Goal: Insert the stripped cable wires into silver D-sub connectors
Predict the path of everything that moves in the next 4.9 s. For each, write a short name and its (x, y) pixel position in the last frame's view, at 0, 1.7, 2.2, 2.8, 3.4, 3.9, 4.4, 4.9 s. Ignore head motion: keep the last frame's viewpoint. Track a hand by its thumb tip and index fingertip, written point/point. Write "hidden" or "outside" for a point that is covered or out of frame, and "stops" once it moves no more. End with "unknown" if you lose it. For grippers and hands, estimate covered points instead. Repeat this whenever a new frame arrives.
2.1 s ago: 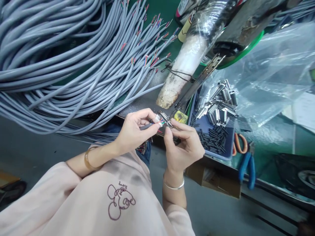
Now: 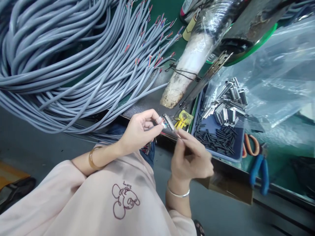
silver D-sub connector: (168, 122) (170, 121) (165, 137) (154, 174) (159, 136) (170, 130) (172, 123) (174, 118)
grey cable with stripped colored wires: (156, 124) (156, 125) (145, 163) (126, 170) (142, 135) (155, 130) (156, 126) (158, 122)
left hand: (167, 129)/(159, 127) (166, 131)/(161, 130) (153, 173)/(150, 167) (144, 186)/(133, 161) (154, 141)/(143, 134) (168, 137)/(157, 132) (168, 128)/(160, 127) (169, 122)/(163, 123)

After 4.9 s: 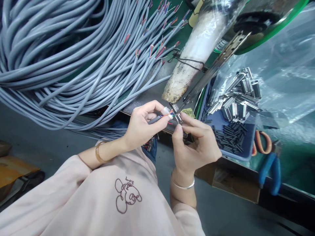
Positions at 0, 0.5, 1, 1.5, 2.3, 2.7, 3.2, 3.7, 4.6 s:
silver D-sub connector: (176, 113) (177, 114) (174, 114) (174, 115) (173, 120) (173, 123) (170, 119) (173, 112) (172, 112)
grey cable with stripped colored wires: (158, 118) (161, 117) (159, 119) (158, 120) (155, 126) (155, 128) (154, 124) (156, 119) (156, 118)
left hand: (171, 118)/(165, 118) (174, 119)/(166, 117) (171, 121)/(164, 119) (169, 121)/(163, 120) (168, 131)/(163, 127) (170, 134)/(162, 129) (167, 128)/(161, 126) (168, 123)/(164, 121) (169, 120)/(163, 121)
right hand: (176, 125)/(177, 129) (176, 126)/(177, 131) (175, 125)/(175, 129) (174, 125)/(175, 131) (174, 129)/(177, 134) (174, 132)/(179, 135) (172, 129)/(175, 131) (172, 125)/(175, 129) (173, 123)/(175, 127)

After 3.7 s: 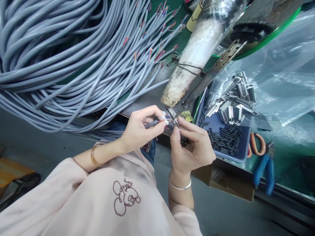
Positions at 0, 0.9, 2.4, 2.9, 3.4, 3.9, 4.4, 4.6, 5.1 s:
silver D-sub connector: (172, 115) (171, 115) (171, 115) (170, 117) (173, 134) (170, 139) (170, 138) (170, 137) (169, 131)
grey cable with stripped colored wires: (156, 123) (156, 121) (155, 122) (154, 123) (154, 134) (152, 139) (150, 141) (150, 140) (154, 130)
left hand: (167, 126)/(163, 125) (168, 124)/(162, 124) (165, 121)/(163, 124) (165, 124)/(162, 125) (163, 138)/(162, 136) (169, 149)/(156, 141) (162, 147)/(157, 146) (161, 145)/(157, 145) (165, 136)/(159, 135)
right hand: (171, 128)/(174, 132) (172, 126)/(174, 131) (171, 125)/(173, 129) (169, 127)/(171, 132) (172, 137)/(175, 143) (170, 142)/(172, 149) (168, 143)/(170, 149) (167, 142)/(169, 149) (202, 150)/(211, 150)

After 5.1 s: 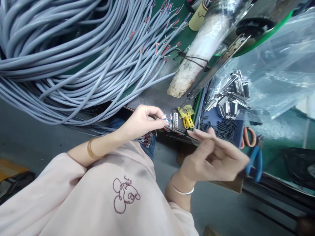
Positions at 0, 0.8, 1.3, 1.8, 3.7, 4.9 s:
silver D-sub connector: (174, 121) (181, 109) (179, 109) (177, 126) (174, 122) (179, 108)
grey cable with stripped colored wires: (159, 121) (166, 109) (163, 110) (161, 124) (159, 123) (162, 114)
thin solder wire: hidden hidden hidden (204, 117) (217, 127) (200, 101)
left hand: (170, 126)/(165, 125) (175, 113)/(172, 113) (173, 115)/(170, 114) (177, 134)/(166, 129) (174, 129)/(159, 126) (170, 114)/(169, 118)
right hand: (206, 137)/(216, 135) (178, 118)/(180, 120) (177, 119)/(178, 123) (184, 142)/(184, 152) (218, 148)/(244, 144) (177, 119)/(178, 122)

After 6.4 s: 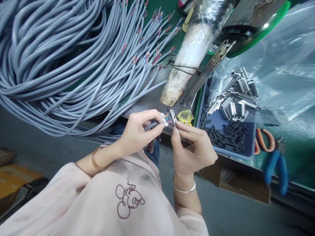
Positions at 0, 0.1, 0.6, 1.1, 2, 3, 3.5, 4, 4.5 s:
silver D-sub connector: (172, 117) (172, 117) (174, 113) (174, 114) (174, 124) (163, 138) (168, 201) (169, 146) (174, 135)
grey cable with stripped colored wires: (155, 124) (155, 123) (156, 121) (156, 122) (156, 129) (143, 144) (158, 187) (151, 145) (156, 139)
thin solder wire: (191, 108) hidden hidden hidden (197, 105) (179, 133) (186, 134) (192, 135) (198, 136)
left hand: (164, 124)/(163, 128) (164, 123)/(164, 128) (165, 120)/(167, 125) (163, 121)/(165, 127) (162, 129)/(165, 134) (149, 148)/(152, 146) (165, 190)/(158, 191) (160, 152)/(152, 151) (164, 142)/(160, 145)
right hand: (171, 128)/(174, 133) (172, 127)/(174, 131) (173, 123)/(175, 126) (171, 122)/(174, 128) (180, 131)/(184, 134) (155, 149)/(154, 154) unknown

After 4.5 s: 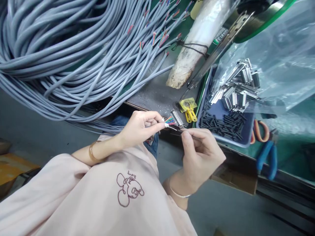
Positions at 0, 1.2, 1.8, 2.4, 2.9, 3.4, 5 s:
silver D-sub connector: (177, 119) (173, 125) (167, 108) (178, 99) (181, 96) (178, 99) hidden
grey cable with stripped colored wires: (158, 123) (155, 133) (152, 111) (161, 103) (162, 100) (161, 103) hidden
left hand: (167, 127)/(162, 129) (163, 131)/(162, 136) (163, 117)/(154, 114) (172, 108)/(164, 105) (174, 103)/(167, 103) (172, 108)/(165, 105) (121, 81)/(128, 62)
right hand: (182, 130)/(180, 134) (179, 126)/(175, 119) (196, 141)/(197, 138) (178, 116)/(180, 119) (180, 111)/(182, 110) (178, 111)/(178, 115) unknown

